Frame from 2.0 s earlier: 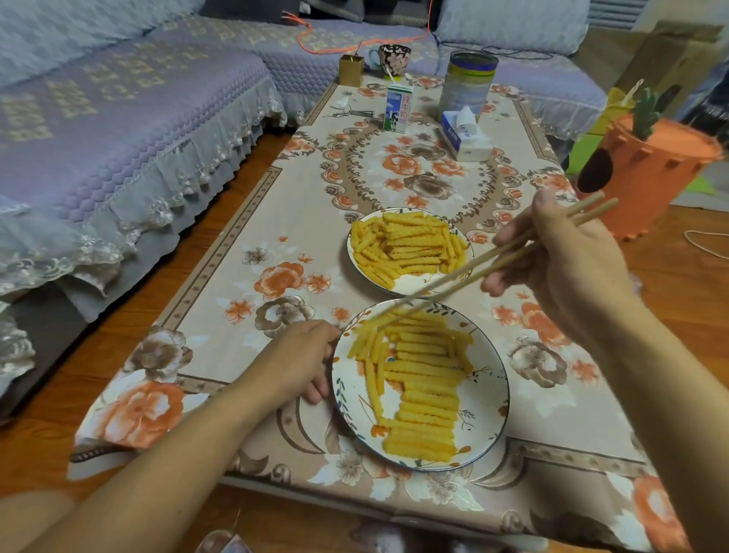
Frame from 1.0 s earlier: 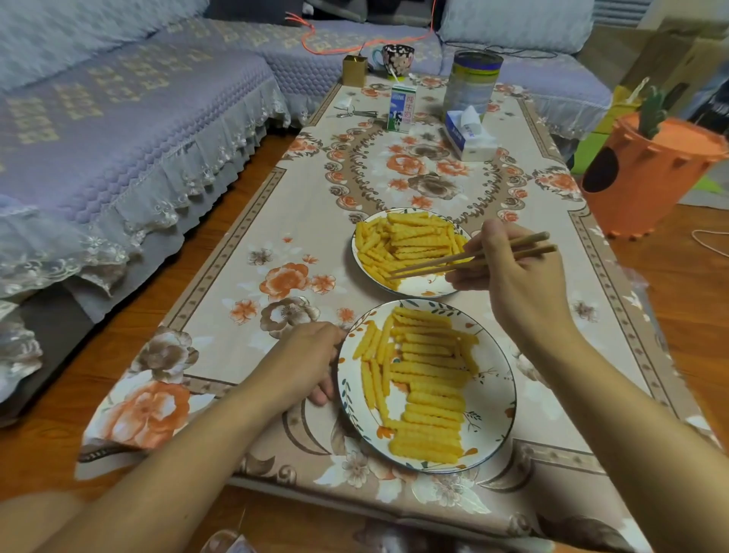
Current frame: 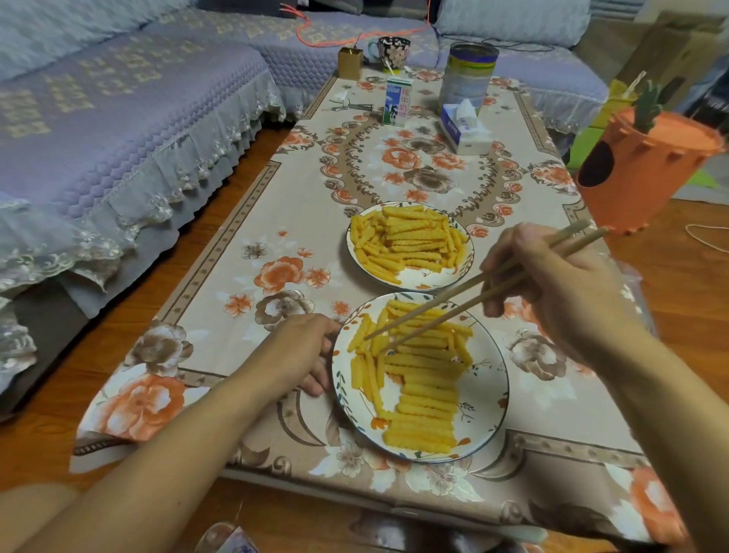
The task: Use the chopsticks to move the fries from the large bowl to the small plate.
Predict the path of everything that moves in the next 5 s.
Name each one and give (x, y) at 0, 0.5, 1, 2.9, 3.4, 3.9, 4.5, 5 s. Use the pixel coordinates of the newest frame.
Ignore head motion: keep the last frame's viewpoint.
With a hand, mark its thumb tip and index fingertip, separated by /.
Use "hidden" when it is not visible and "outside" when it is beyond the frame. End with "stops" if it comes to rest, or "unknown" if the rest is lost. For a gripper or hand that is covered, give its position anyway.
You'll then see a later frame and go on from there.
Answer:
pair of wooden chopsticks: (490, 285) (485, 253) (469, 254) (349, 173) (300, 201) (403, 145) (631, 330) (470, 244)
right hand: (517, 221)/(486, 269) (507, 218)/(479, 241) (485, 218)/(462, 243) (347, 124)/(341, 164) (274, 168)/(314, 195) (432, 46)/(407, 120) (703, 245)/(642, 303) (486, 197)/(465, 232)

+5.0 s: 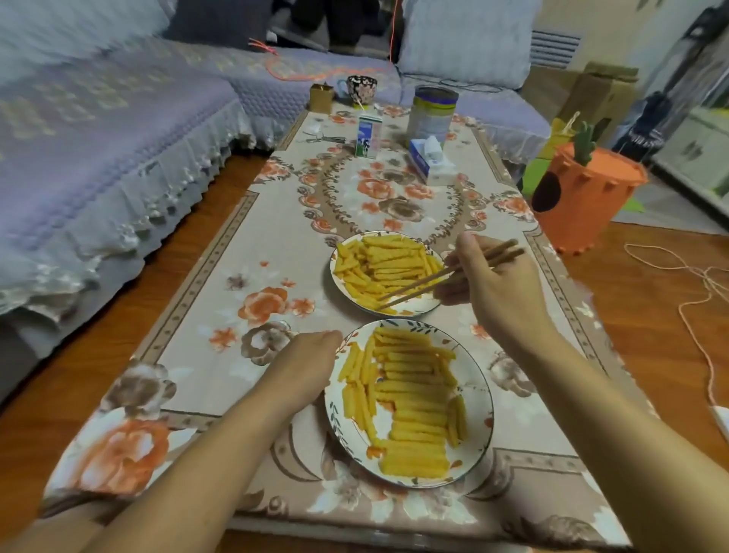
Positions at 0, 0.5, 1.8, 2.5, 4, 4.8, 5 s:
pair of wooden chopsticks: (452, 275) (491, 278) (517, 276) (531, 277) (538, 305) (532, 289) (525, 324)
crinkle-cut fry: hidden (395, 306) (404, 306) (409, 375) (409, 375) (409, 375) hidden
crinkle-cut fry: hidden hidden hidden hidden (412, 299) (410, 339) (416, 389)
right hand: (464, 233)/(446, 264) (517, 236)/(489, 266) (551, 231)/(517, 265) (554, 244)/(526, 264) (560, 248)/(536, 287) (570, 231)/(538, 272) (536, 264)/(518, 308)

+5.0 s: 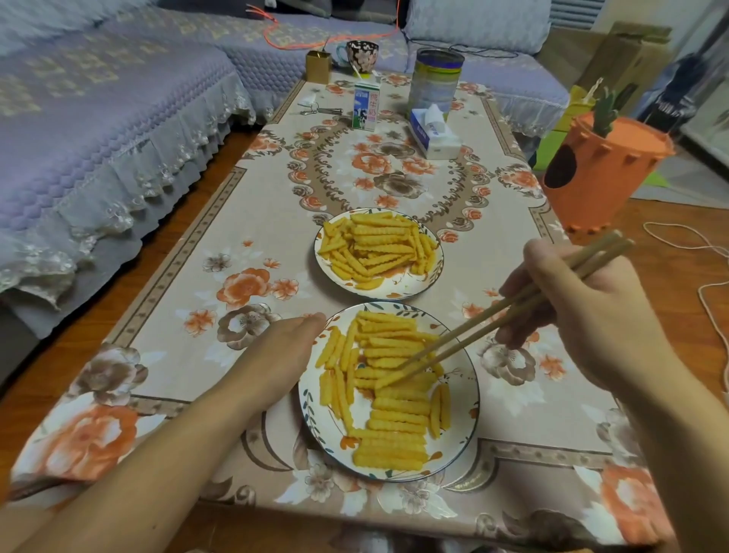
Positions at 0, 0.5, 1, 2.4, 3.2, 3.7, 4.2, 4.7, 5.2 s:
pair of wooden chopsticks: (513, 309) (511, 312) (515, 269) (576, 256) (490, 246) (478, 260) (456, 267) (513, 252) (517, 292)
crinkle-cut fry: (395, 377) (381, 382) (381, 382) hidden hidden hidden hidden hidden hidden
crinkle-cut fry: hidden hidden hidden hidden hidden hidden (380, 278) (395, 293) (410, 372)
right hand: (527, 242)/(506, 291) (514, 257)/(503, 293) (532, 224)/(508, 255) (610, 194)/(568, 237) (509, 207)/(482, 234) (501, 222)/(474, 244) (469, 238)/(451, 254) (543, 198)/(506, 238) (541, 225)/(511, 266)

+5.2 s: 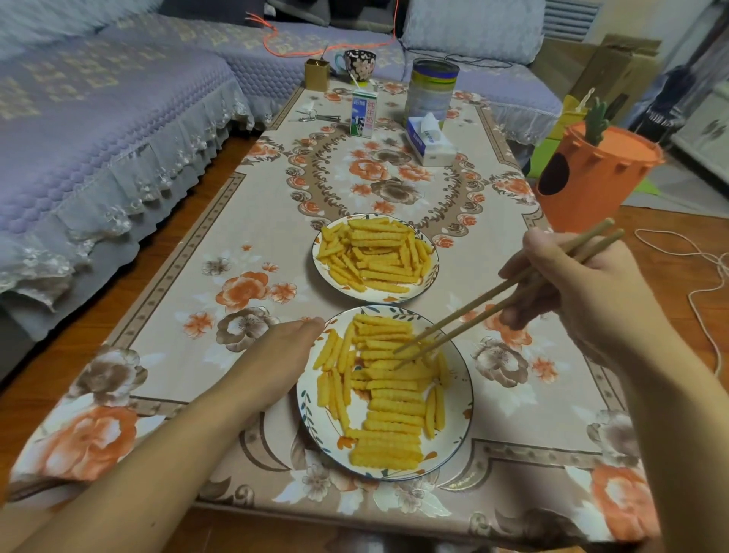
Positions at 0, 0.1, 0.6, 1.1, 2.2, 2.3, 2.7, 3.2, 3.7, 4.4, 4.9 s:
pair of wooden chopsticks: (508, 295) (527, 268) (461, 265) (506, 251) (484, 300) (476, 301) (518, 238) (459, 263) (490, 253) (485, 253) (499, 256)
long crinkle-cut fry: hidden hidden hidden (391, 279) (399, 395) (391, 390) (385, 401) stops
crinkle-cut fry: hidden hidden hidden hidden (383, 289) (383, 289) (383, 289) (383, 289) (392, 288) (381, 285) (387, 304)
right hand: (530, 231)/(502, 270) (554, 213)/(523, 251) (475, 234)/(456, 256) (535, 208)/(501, 235) (485, 223)/(473, 280) (471, 232)/(462, 282) (541, 197)/(508, 224) (477, 229)/(455, 251) (523, 208)/(489, 240) (522, 202)/(486, 241) (531, 197)/(499, 241)

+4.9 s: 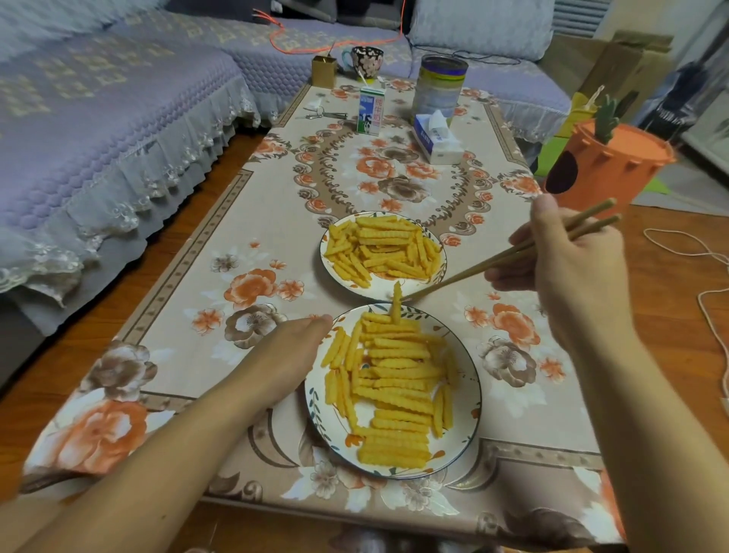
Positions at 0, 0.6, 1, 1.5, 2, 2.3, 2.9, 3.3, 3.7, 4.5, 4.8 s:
pair of wooden chopsticks: (510, 255) (511, 281) (530, 255) (490, 253) (490, 310) (531, 294) (476, 261) (474, 263) (492, 296) (455, 354) (490, 274)
crinkle-cut fry: (396, 302) (407, 374) (400, 387) (400, 387) (400, 387) (400, 387) (400, 387) (400, 387) hidden hidden hidden
crinkle-cut fry: hidden hidden hidden (403, 268) (392, 410) (406, 421) (406, 421) (406, 421) (406, 421) hidden hidden
crinkle-cut fry: hidden hidden hidden hidden hidden hidden (391, 269) (384, 284) (377, 400) (368, 418) (368, 418)
left hand: (329, 307)/(333, 348) (329, 307)/(339, 346) (328, 307)/(333, 345) (328, 308)/(338, 345) (330, 307)/(332, 345) (330, 308)/(328, 347) (328, 308)/(336, 343) (329, 309)/(338, 342) (329, 309)/(339, 341) (310, 314)/(314, 348) (278, 347)/(286, 327)
right hand: (544, 196)/(511, 240) (527, 204)/(507, 261) (556, 197)/(528, 239) (514, 219)/(484, 245) (492, 233)/(486, 288) (522, 226)/(517, 274) (494, 228)/(471, 250) (499, 222)/(472, 254) (499, 212)/(485, 274) (457, 279)/(447, 335) (525, 221)/(486, 258)

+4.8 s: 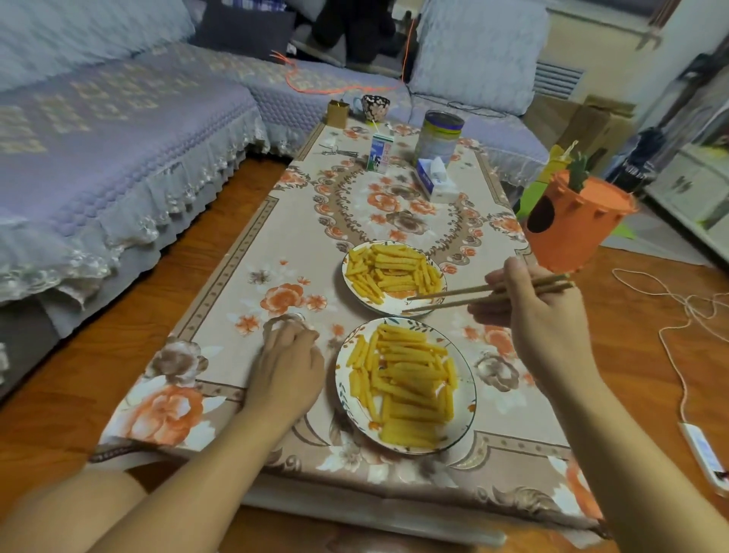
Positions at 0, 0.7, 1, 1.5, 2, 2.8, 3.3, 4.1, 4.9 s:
pair of wooden chopsticks: (489, 294) (458, 265) (523, 308) (516, 287) (447, 267) (537, 280) (478, 251) (527, 331) (457, 255)
left hand: (311, 348)/(316, 333) (319, 360)/(317, 346) (325, 365)/(330, 342) (328, 371)/(333, 341) (337, 369)/(338, 340) (336, 365)/(338, 341) stops
right hand: (514, 258)/(486, 282) (478, 233)/(458, 257) (548, 268)/(522, 298) (538, 252)/(515, 276) (458, 237)/(445, 262) (560, 245)/(537, 267) (495, 220)/(477, 243) (563, 284)/(533, 317) (478, 227)/(457, 249)

